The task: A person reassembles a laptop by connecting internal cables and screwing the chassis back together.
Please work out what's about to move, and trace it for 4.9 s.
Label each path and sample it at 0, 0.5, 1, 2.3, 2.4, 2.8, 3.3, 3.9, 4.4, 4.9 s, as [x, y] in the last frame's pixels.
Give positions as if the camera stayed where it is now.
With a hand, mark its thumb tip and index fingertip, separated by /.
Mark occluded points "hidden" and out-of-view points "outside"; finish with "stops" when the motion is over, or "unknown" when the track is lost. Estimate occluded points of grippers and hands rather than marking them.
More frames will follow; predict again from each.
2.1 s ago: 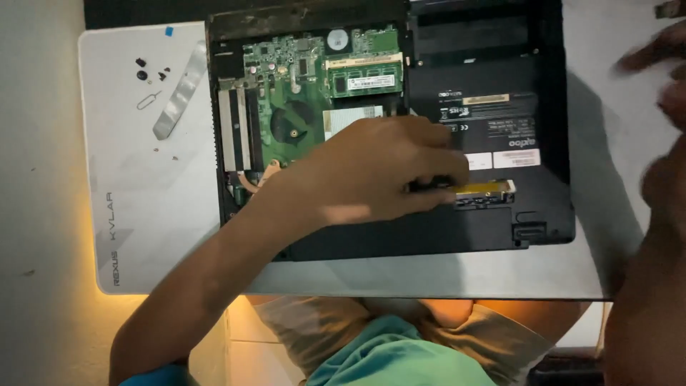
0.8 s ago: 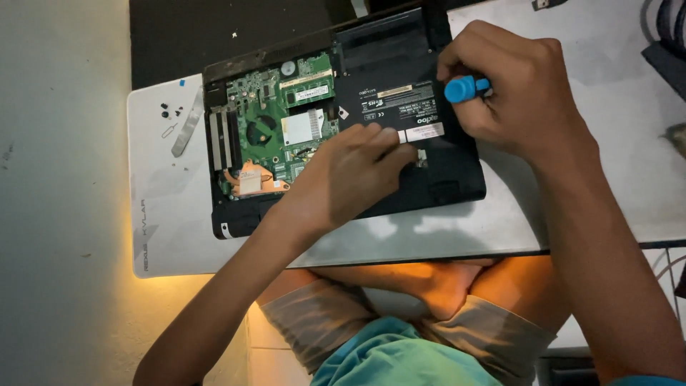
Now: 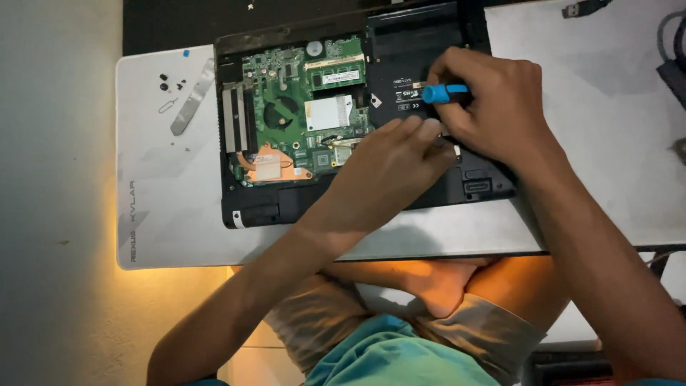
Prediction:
blue and black screwdriver: [446, 94] [450, 95] [453, 93] hidden hidden [483, 201] [484, 209] [533, 106] [671, 60] [641, 59]
left hand: [438, 159]/[436, 154] [439, 154]/[444, 150] [449, 147]/[451, 149] [387, 193]/[395, 150] [386, 193]/[394, 149] [387, 189]/[389, 143] [384, 182]/[391, 137] [468, 214]/[457, 155] [455, 219]/[438, 224] [451, 225]/[441, 225]

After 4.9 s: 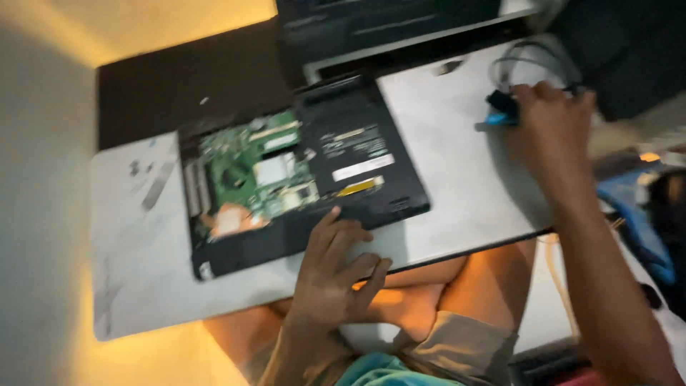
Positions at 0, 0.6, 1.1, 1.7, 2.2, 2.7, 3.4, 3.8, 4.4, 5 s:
blue and black screwdriver: [497, 119] [390, 209] [384, 165] [406, 148] [394, 171] [375, 198] [371, 210] [377, 222] [380, 214] [383, 214]
small black plastic cover: [502, 103] [338, 199] [351, 181] [377, 166] [355, 189] [348, 198] [344, 205] [347, 208] stops
left hand: [383, 260]/[374, 261] [300, 218]/[305, 204] [340, 230]/[324, 204] [332, 227]/[321, 206] [330, 204]/[335, 196] [328, 207]/[334, 195] [329, 225]/[320, 203] [330, 225]/[321, 195] [325, 229]/[318, 201] [321, 218]/[323, 207]
right hand: [517, 126]/[516, 92] [357, 206]/[349, 193] [371, 185]/[355, 170] [389, 165]/[383, 160] [373, 191]/[373, 167] [387, 204]/[364, 187] [385, 208]/[366, 192] [390, 220]/[372, 202] [390, 217]/[376, 202] [385, 212]/[378, 201]

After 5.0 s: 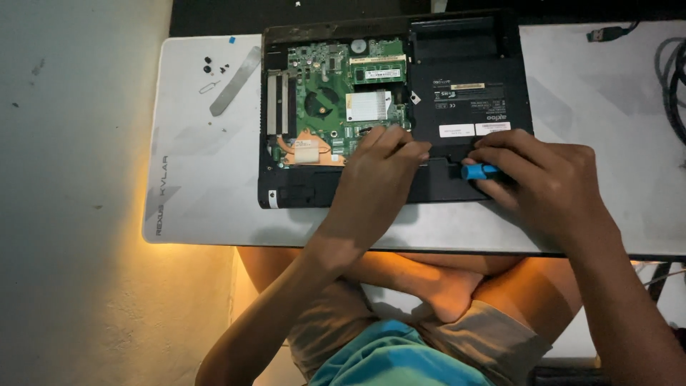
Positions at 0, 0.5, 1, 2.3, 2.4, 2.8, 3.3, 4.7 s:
blue and black screwdriver: [481, 172] [494, 139] [472, 93] [414, 71] [452, 3] outside [487, 8] [472, 14]
small black plastic cover: [446, 159] [451, 162] hidden [441, 145] stops
left hand: [421, 159]/[428, 147] [445, 189]/[427, 149] [328, 98]/[328, 95] [239, 71]/[237, 71] [275, 77]/[275, 77] [429, 62]/[431, 61] [418, 48]/[422, 44] [392, 45]/[405, 39]
right hand: [483, 169]/[481, 155] [474, 167]/[488, 135] [431, 96]/[441, 92] [385, 68]/[395, 55] [401, 37]/[413, 9] outside outside outside

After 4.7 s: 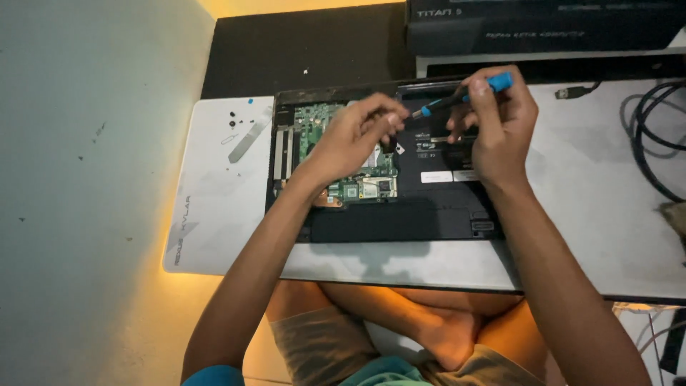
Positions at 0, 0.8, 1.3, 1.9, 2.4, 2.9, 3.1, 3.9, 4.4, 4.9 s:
blue and black screwdriver: [459, 99] [435, 132] [442, 145] [439, 147] [455, 130] [444, 128] [442, 130] [437, 134] [438, 135] [433, 138]
left hand: [393, 119]/[404, 114] [359, 175]/[370, 176] [354, 181]/[368, 186] [361, 181]/[365, 178] [412, 214]/[415, 209] [399, 198]/[402, 190] [404, 205]/[406, 202] [400, 204]/[403, 203] [396, 207]/[405, 203] [397, 208]/[403, 204]
right hand: [479, 82]/[472, 85] [439, 119]/[441, 120] [445, 135]/[447, 131] [441, 139]/[443, 133] [456, 116]/[461, 119] [443, 114]/[449, 123] [441, 117]/[447, 124] [432, 120]/[440, 129] [433, 121]/[440, 130] [428, 124]/[437, 133]

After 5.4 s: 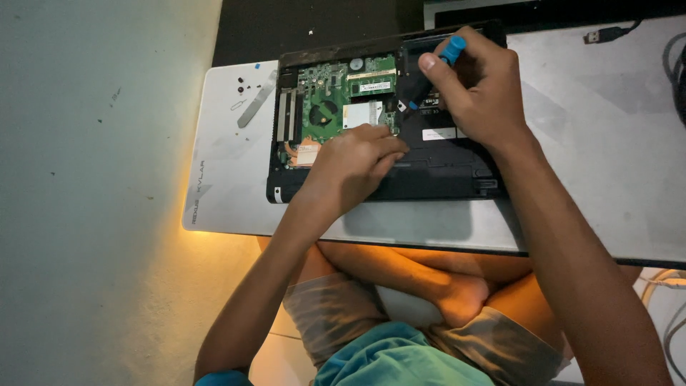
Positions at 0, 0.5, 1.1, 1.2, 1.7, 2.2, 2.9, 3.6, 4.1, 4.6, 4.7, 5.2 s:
blue and black screwdriver: [431, 77] [433, 78] [432, 105] [433, 104] [436, 108] [420, 114] hidden hidden hidden [425, 108] [429, 112] [426, 118]
left hand: [395, 153]/[401, 152] [397, 157]/[407, 144] [400, 172]/[408, 158] [399, 172]/[407, 159] [401, 174]/[407, 160] [395, 164]/[398, 152] [393, 152]/[396, 137] [404, 150]/[414, 140] [407, 141]/[402, 135] [407, 140]/[410, 140] [407, 147]/[411, 141] [403, 152]/[410, 145]
right hand: [424, 63]/[434, 71] [427, 63]/[436, 72] [425, 94]/[431, 98] [427, 95]/[433, 99] [436, 101]/[433, 104] [415, 119]/[442, 104] [384, 119]/[404, 105] [399, 106]/[440, 106] [410, 114]/[452, 102] [426, 122]/[454, 98] [424, 121]/[459, 106] [418, 129]/[469, 108]

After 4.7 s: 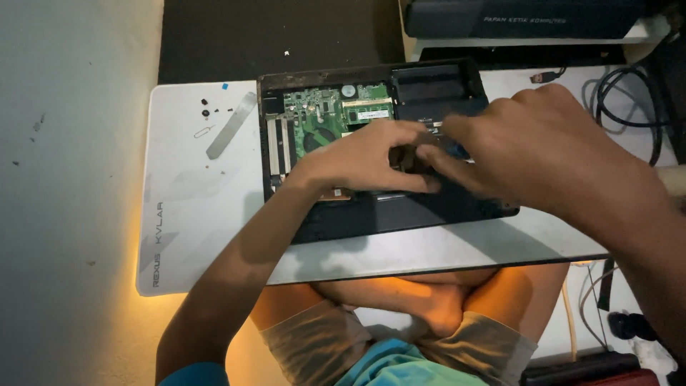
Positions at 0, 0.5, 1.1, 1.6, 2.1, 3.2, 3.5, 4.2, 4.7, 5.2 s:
blue and black screwdriver: [452, 148] [439, 155] hidden hidden [441, 171] [456, 131] [422, 121] [409, 119] stops
left hand: [428, 183]/[425, 174] [419, 186]/[420, 177] [414, 157]/[413, 168] [406, 145]/[420, 155] [380, 130]/[380, 134] [354, 182]/[357, 181] [357, 188]/[362, 185] [367, 187]/[370, 190] [352, 190]/[358, 180] [355, 188]/[360, 183]
right hand: [441, 156]/[472, 142] [435, 164]/[480, 144] [438, 153]/[469, 141] [442, 173]/[468, 151] [457, 185]/[466, 155] [449, 144]/[450, 130] [454, 140]/[445, 118] [388, 203]/[387, 187] [395, 191]/[388, 179] [400, 193]/[394, 179]

